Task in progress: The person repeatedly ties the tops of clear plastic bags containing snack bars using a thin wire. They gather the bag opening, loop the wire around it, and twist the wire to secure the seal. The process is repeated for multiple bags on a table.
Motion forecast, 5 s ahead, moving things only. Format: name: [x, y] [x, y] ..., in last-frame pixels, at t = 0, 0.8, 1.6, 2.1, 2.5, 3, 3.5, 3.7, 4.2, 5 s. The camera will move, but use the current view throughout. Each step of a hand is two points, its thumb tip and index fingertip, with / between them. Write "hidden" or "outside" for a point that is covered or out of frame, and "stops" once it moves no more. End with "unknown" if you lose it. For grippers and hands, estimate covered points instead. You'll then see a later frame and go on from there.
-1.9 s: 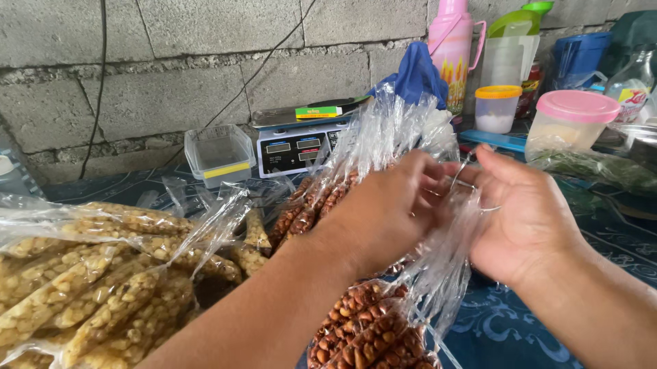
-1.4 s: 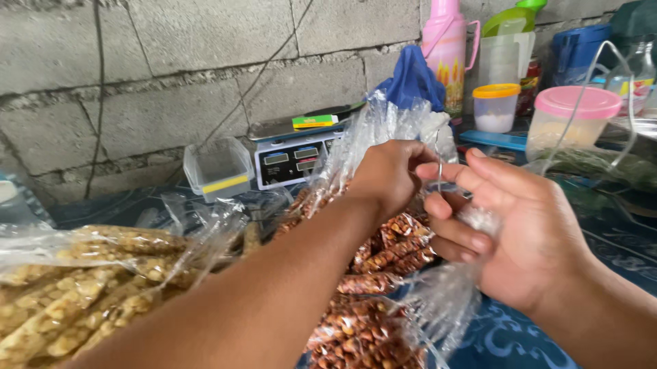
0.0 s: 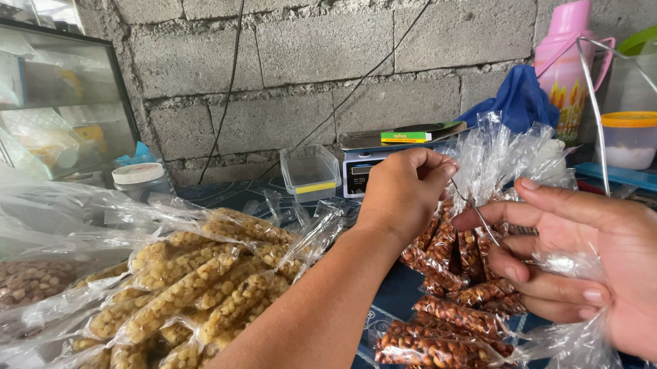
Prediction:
bent metal wire hanger: [483, 221] [509, 214] [539, 225] [571, 129] [590, 74] [553, 85] [501, 220] [500, 218] [498, 222] [488, 215]
bunch of red peanut packets: [457, 338] [457, 342] [481, 347] [508, 335] [549, 298] [518, 317] outside outside [448, 364] outside
slim red peanut packet: [441, 244] [445, 260] [469, 319] hidden hidden hidden hidden hidden hidden hidden
left hand: [456, 165]/[452, 174] [463, 164]/[459, 164] [522, 234]/[513, 208] [581, 328]/[544, 284] [605, 268]/[584, 274] [548, 268]/[545, 297] [513, 336]/[480, 319] [465, 245]/[464, 247] [445, 171]/[439, 169] [454, 168]/[448, 160]
right hand: [523, 184]/[468, 231] [574, 172]/[494, 219] [565, 170]/[512, 207] [571, 127]/[560, 141] [592, 70]/[576, 70] [619, 65]/[540, 83] [529, 183]/[489, 216] [529, 181]/[488, 214] [535, 182]/[481, 220] [534, 164]/[471, 214]

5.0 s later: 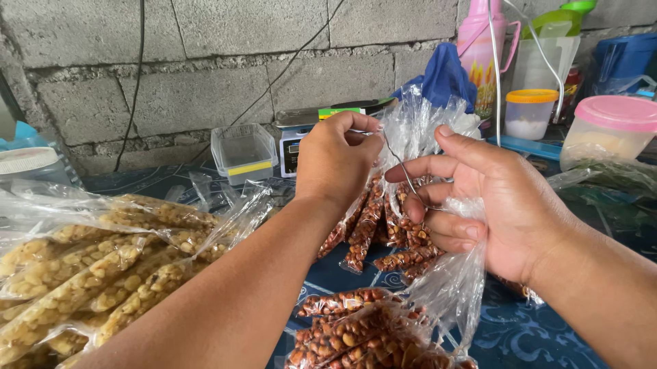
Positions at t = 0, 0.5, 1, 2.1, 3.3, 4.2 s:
bent metal wire hanger: [410, 181] [410, 177] [433, 177] [446, 171] [421, 181] [474, 187]
bunch of red peanut packets: [370, 333] [368, 326] [375, 329] [387, 327] [391, 324] [397, 333]
slim red peanut packet: [337, 232] [334, 233] [345, 251] hidden hidden hidden
slim red peanut packet: hidden hidden hidden [393, 200] [336, 244] [379, 282]
left hand: [380, 138]/[376, 131] [374, 147]/[375, 137] [417, 171]/[416, 165] [351, 82]/[352, 91] [390, 137]/[388, 129] [449, 192]/[451, 186]
right hand: [447, 130]/[396, 183] [459, 127]/[404, 177] [459, 131]/[427, 158] [482, 144]/[437, 173] [459, 139]/[411, 191] [485, 133]/[452, 170]

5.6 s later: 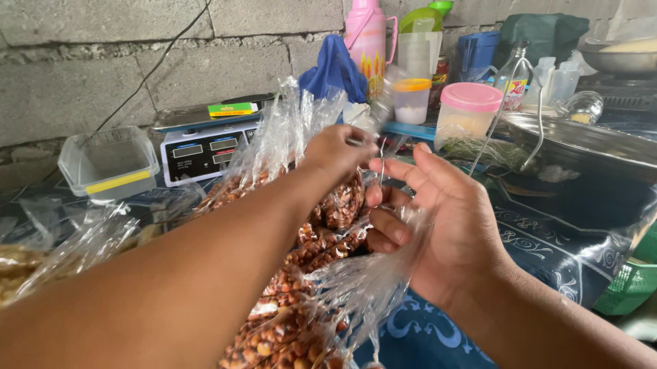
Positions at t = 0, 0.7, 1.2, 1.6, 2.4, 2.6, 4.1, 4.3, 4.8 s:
bent metal wire hanger: [382, 169] [340, 166] [316, 168] [314, 166] [309, 161] [306, 169] [373, 182] [382, 161] [413, 158]
bunch of red peanut packets: [293, 323] [291, 348] [281, 353] [279, 348] [274, 345] [273, 348] [306, 334] [310, 324] [332, 318]
slim red peanut packet: [346, 201] [204, 243] [242, 265] [230, 273] [219, 269] [221, 265] [269, 297] hidden hidden
left hand: [372, 148]/[366, 144] [258, 133]/[259, 153] [287, 157]/[295, 156] [276, 140]/[288, 162] [275, 134]/[274, 143] [278, 130]/[276, 131] [348, 208]/[348, 193] [347, 234]/[321, 212] [307, 219]/[298, 227]
right hand: [422, 146]/[375, 167] [378, 127]/[333, 155] [353, 121]/[309, 158] [351, 122]/[306, 159] [356, 116]/[305, 152] [347, 117]/[300, 158] [388, 109]/[339, 156] [425, 129]/[374, 156] [454, 139]/[404, 157]

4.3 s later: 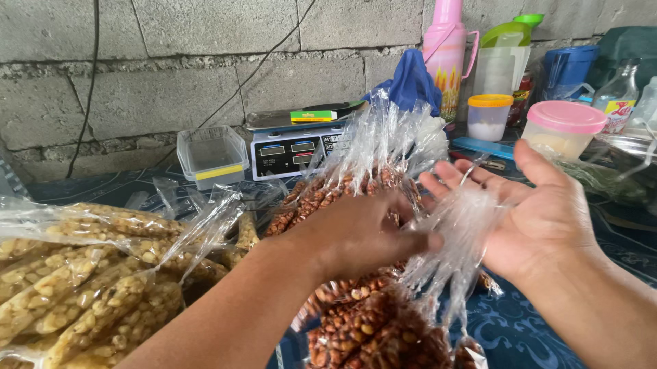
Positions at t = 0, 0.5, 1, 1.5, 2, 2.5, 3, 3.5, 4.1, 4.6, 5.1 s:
bent metal wire hanger: [468, 173] [500, 173] [489, 175] [451, 161] [409, 152] [405, 148] [408, 147] [415, 148] [452, 161] [485, 147] [510, 163]
bunch of red peanut packets: [385, 323] [399, 322] [397, 329] [388, 329] [388, 329] [380, 318] [386, 323] [391, 332] [407, 328] [409, 321] [401, 323]
slim red peanut packet: hidden hidden [414, 252] [364, 232] [345, 229] [350, 227] [349, 228] [336, 229] [352, 244] hidden hidden
left hand: [433, 241]/[400, 217] [387, 222]/[374, 229] [456, 235]/[448, 230] [407, 139]/[415, 153] [382, 110]/[379, 118] [374, 102]/[380, 109] [381, 101]/[385, 99] [390, 94]/[389, 95] [439, 153]/[436, 136] [462, 268]/[436, 236] [423, 213]/[428, 210]
right hand: [522, 144]/[460, 168] [551, 156]/[490, 172] [541, 155]/[479, 172] [496, 129]/[438, 158] [461, 105]/[395, 154] [459, 103]/[394, 153] [469, 96]/[395, 149] [481, 94]/[402, 146] [489, 94]/[432, 128] [547, 119]/[483, 143] [569, 144]/[497, 161]

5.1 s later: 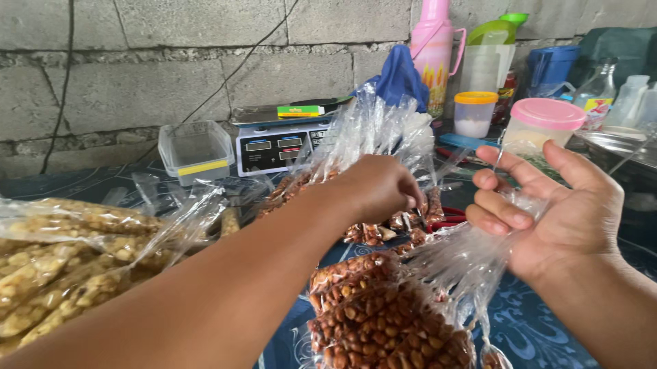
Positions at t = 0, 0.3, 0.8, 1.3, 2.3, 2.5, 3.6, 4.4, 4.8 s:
bent metal wire hanger: [498, 158] [484, 156] [474, 148] [414, 133] [365, 152] [363, 156] [367, 161] [388, 158] [416, 163]
bunch of red peanut packets: [390, 318] [399, 323] [385, 318] [391, 318] [378, 313] [375, 307] [379, 292] [372, 303] [377, 308]
slim red peanut packet: hidden hidden [405, 220] [364, 215] [294, 240] [295, 241] [296, 230] [316, 235] [343, 282]
left hand: [412, 208]/[417, 205] [452, 234]/[449, 225] [435, 189]/[424, 174] [356, 125]/[370, 135] [326, 102]/[335, 115] [331, 104]/[337, 109] [340, 110]/[341, 111] [370, 130]/[367, 136] [411, 171]/[409, 171]
right hand: [554, 139]/[485, 156] [546, 136]/[474, 152] [530, 128]/[460, 145] [461, 99]/[402, 132] [406, 115]/[353, 158] [404, 115]/[347, 163] [406, 114]/[355, 172] [444, 98]/[380, 145] [438, 109]/[396, 150]

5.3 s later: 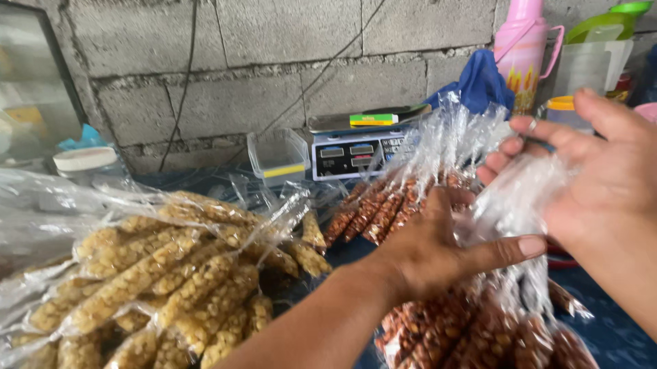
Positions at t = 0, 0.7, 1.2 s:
bent metal wire hanger: [529, 131] [536, 51] [505, 153]
bunch of red peanut packets: [477, 318] [420, 247] [443, 317]
left hand: [533, 255]/[466, 207] [487, 206]/[463, 200] [502, 299]/[466, 246]
right hand: [584, 94]/[517, 126] [629, 14]/[528, 49] [557, 117]/[492, 146]

